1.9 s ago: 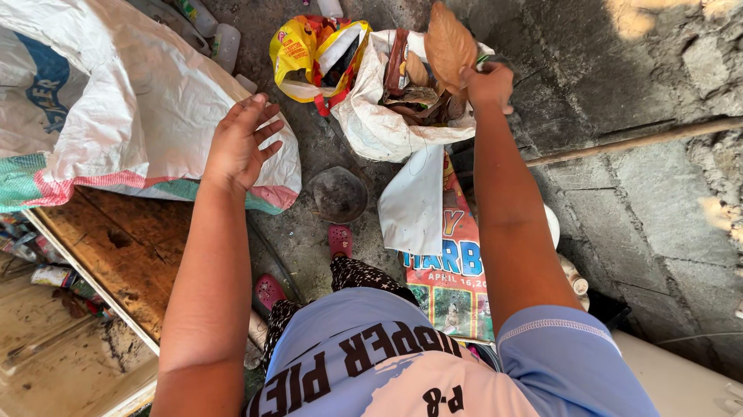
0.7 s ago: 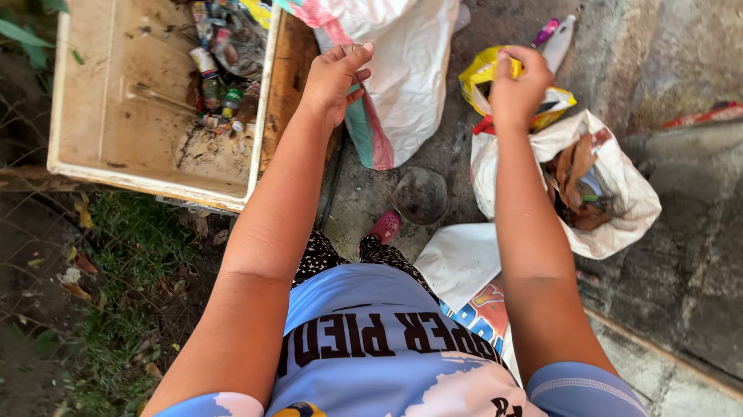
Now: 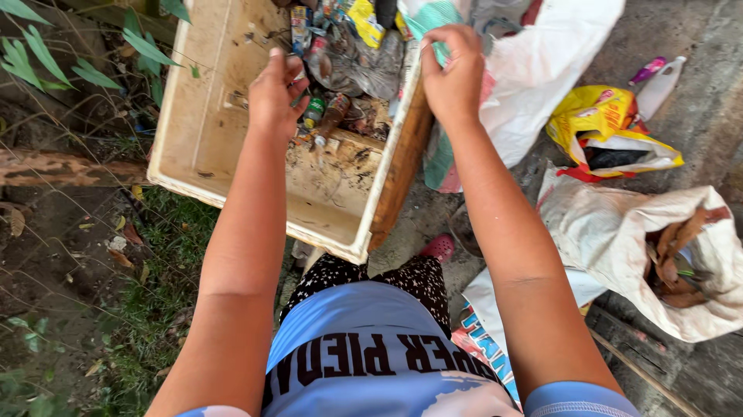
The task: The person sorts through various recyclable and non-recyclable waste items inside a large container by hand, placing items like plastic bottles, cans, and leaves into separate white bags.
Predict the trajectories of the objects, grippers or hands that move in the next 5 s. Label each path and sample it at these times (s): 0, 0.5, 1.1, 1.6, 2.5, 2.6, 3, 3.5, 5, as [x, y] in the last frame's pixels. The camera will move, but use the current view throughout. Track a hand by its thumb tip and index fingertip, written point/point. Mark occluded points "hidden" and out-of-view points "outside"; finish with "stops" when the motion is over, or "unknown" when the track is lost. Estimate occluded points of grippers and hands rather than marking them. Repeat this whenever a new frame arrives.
large white sack with green and red trim: [522, 81] [525, 38] [534, 13] outside outside outside outside stops
small tin can with white label: [294, 71] [294, 71] [294, 71] [294, 71] [294, 69] [295, 67] outside outside hidden
left hand: [278, 54]/[295, 63] [251, 56]/[262, 60] [237, 63]/[244, 66] [281, 65]/[277, 62] [305, 87]/[289, 68] [302, 84]/[290, 70] [315, 20]/[301, 19] outside outside
right hand: [423, 48]/[428, 44] [409, 49]/[410, 28] [411, 16]/outside [451, 3]/outside outside outside outside outside outside

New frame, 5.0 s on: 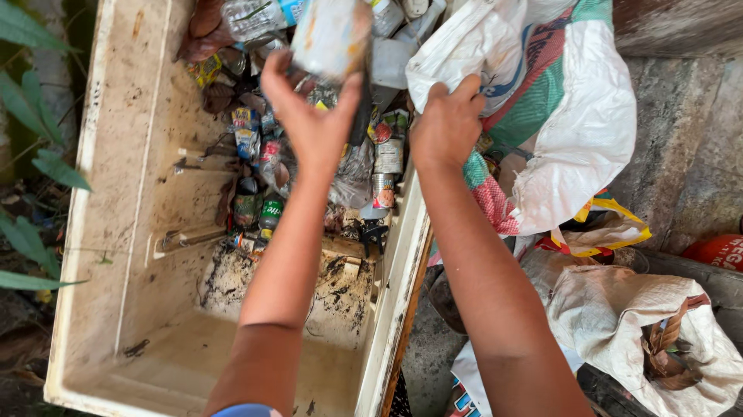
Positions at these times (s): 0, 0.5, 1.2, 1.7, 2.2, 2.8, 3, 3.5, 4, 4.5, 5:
large white sack with green and red trim: [546, 110] [543, 116] [539, 110] [535, 112] [535, 110] [533, 113] [533, 112] [543, 116] [539, 114] [542, 112] [531, 115]
large tin can with white lid: [331, 37] [520, 122] hidden hidden hidden hidden hidden hidden hidden hidden hidden
dark wooden plank: [359, 110] [359, 110] [351, 66] [293, 86] stops
small tin can with yellow label: hidden hidden hidden [366, 125] [376, 122] [352, 90] [357, 30] [498, 127] hidden hidden hidden
silver tin can with pale label: [389, 156] [389, 156] [389, 156] [389, 156] [389, 156] [389, 156] [389, 156] [389, 156] [395, 155] [386, 144] [370, 65]
left hand: [359, 82]/[293, 49] [391, 68]/[381, 50] [355, 114]/[349, 115] [295, 124]/[259, 104] [374, 152]/[373, 139] [381, 155]/[345, 117] [393, 120]/[343, 54] [451, 87]/[447, 44] [400, 153]/[401, 128] [394, 149]/[391, 139] [384, 47]/[371, 33]
right hand: [433, 111]/[439, 102] [437, 114]/[442, 100] [435, 115]/[441, 101] [433, 117]/[439, 104] [429, 121]/[440, 106] [428, 118]/[438, 103] [425, 115]/[436, 101] [431, 94]/[443, 79] [442, 108]/[447, 98] [443, 110]/[448, 99] [430, 105]/[438, 97]

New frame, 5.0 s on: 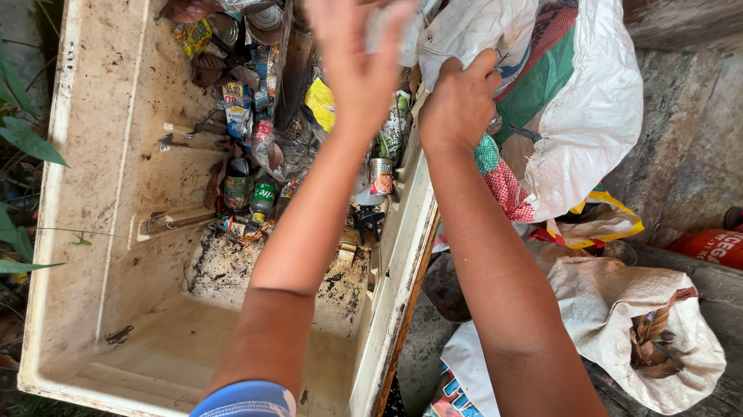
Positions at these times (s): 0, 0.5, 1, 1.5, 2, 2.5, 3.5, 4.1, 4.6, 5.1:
large white sack with green and red trim: [551, 98] [554, 102] [555, 102] [554, 102] [553, 109] [548, 92] [552, 96] [526, 192] stops
small tin can with red-orange label: [381, 176] [381, 176] [385, 167] [355, 112] [559, 79] hidden hidden hidden hidden hidden
yellow wrapper: [320, 104] [320, 104] [320, 104] [320, 104] [320, 104] [320, 104] [345, 124] [494, 192] [615, 319] [615, 341]
left hand: [405, 15]/outside [384, 88]/[380, 80] [396, 177]/[385, 156] [370, 110]/[325, 100] [477, 44]/[451, 6] [315, 117]/[299, 101] [348, 165]/[326, 124] [474, 262]/[468, 208] [596, 396]/[648, 361] [584, 402]/[619, 366]
right hand: [443, 85]/[452, 77] [451, 90]/[456, 79] [449, 92]/[455, 77] [450, 91]/[455, 77] [447, 87]/[451, 76] [445, 89]/[451, 76] [436, 76]/[451, 60] [477, 254]/[551, 208] [631, 367]/[649, 362] [631, 375]/[622, 367]

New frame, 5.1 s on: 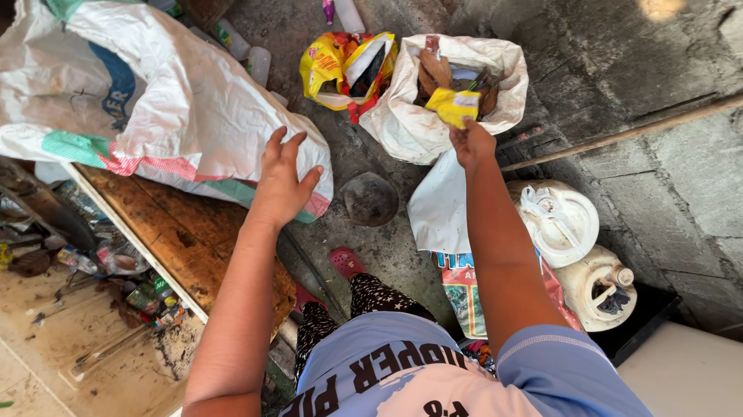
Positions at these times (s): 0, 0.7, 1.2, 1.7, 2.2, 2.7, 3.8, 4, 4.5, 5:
large white sack with green and red trim: [157, 98] [157, 98] [157, 98] [157, 98] [105, 49] [120, 28] [95, 57] [140, 90] stops
yellow wrapper: [454, 107] [467, 74] stops
clear water bottle with blue label: outside outside outside outside outside outside [12, 228] [18, 246] [45, 350] outside
left hand: [318, 172]/[300, 132] [262, 146]/[258, 143] [123, 217]/[124, 226] [51, 277]/[53, 284] [6, 230]/outside [13, 150]/outside [1, 219]/outside [57, 244]/outside [57, 335]/[25, 302] outside/[66, 376]
right hand: [466, 115]/[461, 117] [395, 114]/[391, 115] [208, 128]/[211, 129] [68, 196]/[55, 175] [49, 121]/[21, 88] [58, 98]/[42, 80] outside outside/[23, 183] outside/[16, 277] outside

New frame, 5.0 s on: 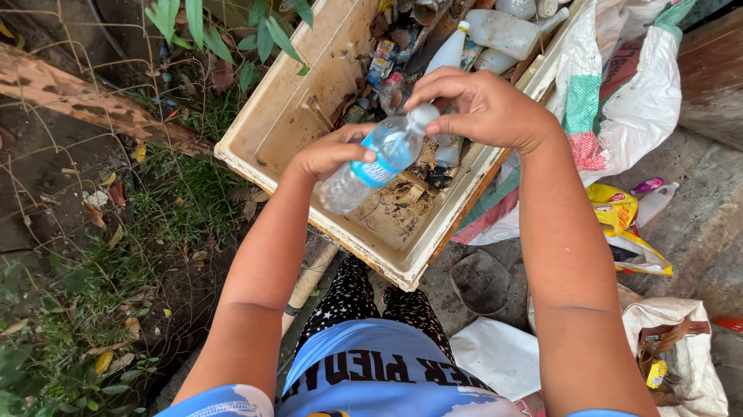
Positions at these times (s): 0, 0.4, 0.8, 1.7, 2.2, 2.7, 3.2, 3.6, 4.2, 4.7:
large white sack with green and red trim: [604, 104] [604, 104] [604, 104] [604, 104] [604, 104] [604, 104] [604, 104] [604, 104] [604, 104] [620, 104]
clear water bottle with blue label: [377, 162] [330, 175] [306, 127] [259, 89] [257, 82] [251, 82] [290, 77] [450, 84] hidden hidden
left hand: [373, 157]/[398, 140] [324, 158]/[350, 153] [276, 111]/[315, 111] [236, 73]/[253, 73] [228, 64]/[248, 64] [217, 70]/[242, 63] [270, 57]/[277, 57] [444, 80]/[421, 67] [409, 53]/[411, 67] [407, 64]/[390, 73]
right hand: [429, 135]/[410, 111] [359, 94]/[351, 114] [347, 74]/[338, 90] [357, 89]/[348, 105] [334, 82]/[329, 98] [344, 77]/[337, 95] [374, 81]/[366, 94] [438, 117]/[449, 109] [562, 60]/[567, 58] [523, 85]/[555, 71]

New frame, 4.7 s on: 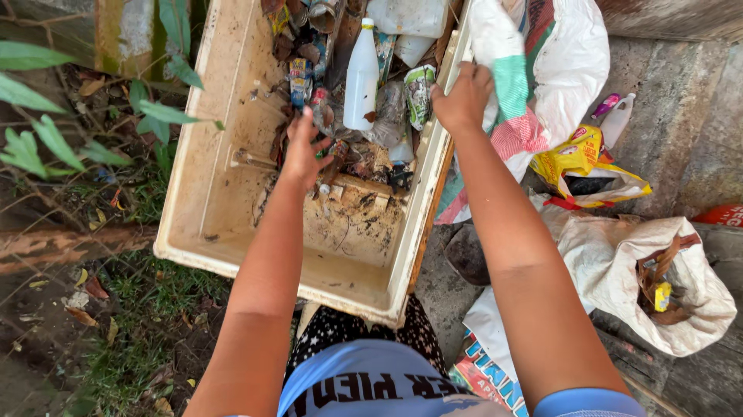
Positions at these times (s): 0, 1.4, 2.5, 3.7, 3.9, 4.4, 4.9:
large white sack with green and red trim: [536, 81] [552, 44] [557, 30] [555, 49] [554, 43] [551, 50] [548, 47]
translucent white plastic jug: [409, 14] [409, 14] [403, 28] outside hidden hidden hidden
left hand: [308, 111]/[299, 116] [383, 95]/[350, 87] [446, 49]/[460, 29] outside outside [359, 101]/[346, 92] [342, 101]/[314, 83]
right hand: [436, 87]/[463, 64] [462, 56]/[498, 29] [466, 49]/[503, 25] [469, 56]/[502, 31] [466, 55]/[502, 30] [459, 69]/[501, 36] [465, 64]/[506, 34]

